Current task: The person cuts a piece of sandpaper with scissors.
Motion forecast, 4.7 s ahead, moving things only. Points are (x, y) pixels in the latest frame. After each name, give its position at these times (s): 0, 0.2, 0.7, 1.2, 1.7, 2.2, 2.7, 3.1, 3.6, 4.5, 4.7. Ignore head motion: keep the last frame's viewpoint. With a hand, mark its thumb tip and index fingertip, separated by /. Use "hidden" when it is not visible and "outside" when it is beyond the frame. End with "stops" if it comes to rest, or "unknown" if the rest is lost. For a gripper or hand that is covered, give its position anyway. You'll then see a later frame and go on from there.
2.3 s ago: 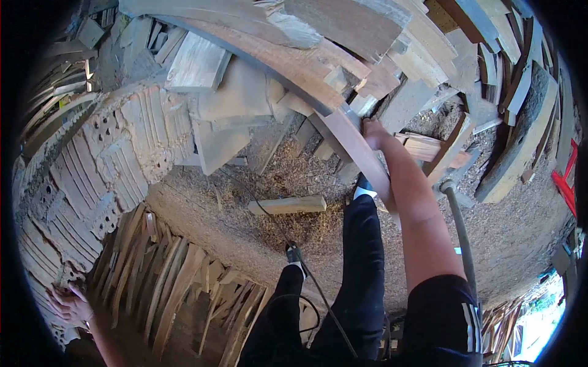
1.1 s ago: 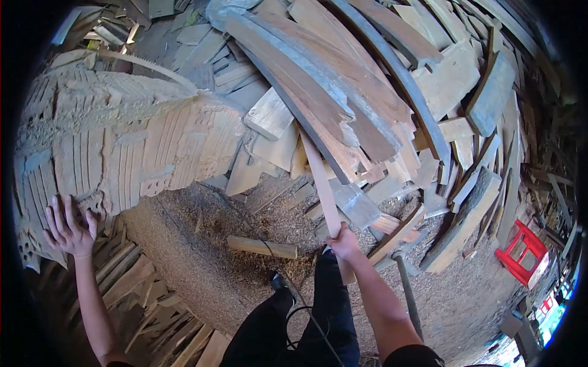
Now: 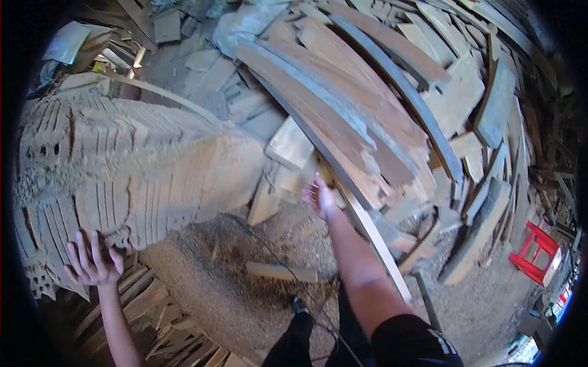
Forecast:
left hand: (107, 250)/(90, 230) (107, 250)/(91, 230) (103, 257)/(90, 233) (182, 339)/(183, 334) outside (148, 331)/(153, 335) (110, 263)/(113, 266) (92, 203)/(93, 203) (107, 127)/(109, 127) (171, 87)/(174, 81) (173, 86)/(176, 82)
right hand: (316, 174)/(311, 180) (302, 154)/(295, 162) (315, 200)/(315, 208) (218, 316)/(226, 325) (241, 339)/(250, 338) (113, 260)/(118, 258) (128, 243)/(132, 246) (115, 205)/(119, 205) (95, 178)/(98, 178) (99, 150)/(98, 156) (98, 151)/(97, 156)

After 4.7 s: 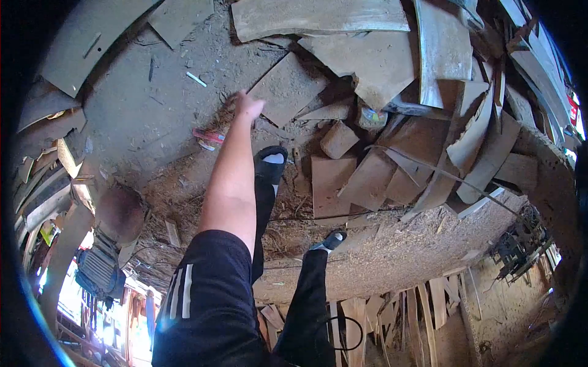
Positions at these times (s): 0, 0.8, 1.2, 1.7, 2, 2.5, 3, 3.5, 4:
small square wooden board: (287, 89) (252, 177) outside (456, 311) (496, 287) (534, 261) (546, 242) (560, 225) (567, 214)
left hand: (263, 101)/(246, 91) (239, 188)/(223, 181) outside (446, 326)/(454, 322) (498, 290)/(499, 287) (535, 267)/(536, 265) (549, 242)/(551, 239) (561, 228)/(562, 226) (568, 215)/(569, 213)
right hand: (374, 360)/(368, 360) outside (368, 361)/(363, 360) (427, 349)/(425, 348) (434, 339)/(434, 338) (467, 310)/(466, 310) (515, 283)/(515, 282) (532, 263)/(531, 264) (568, 246)/(567, 246)

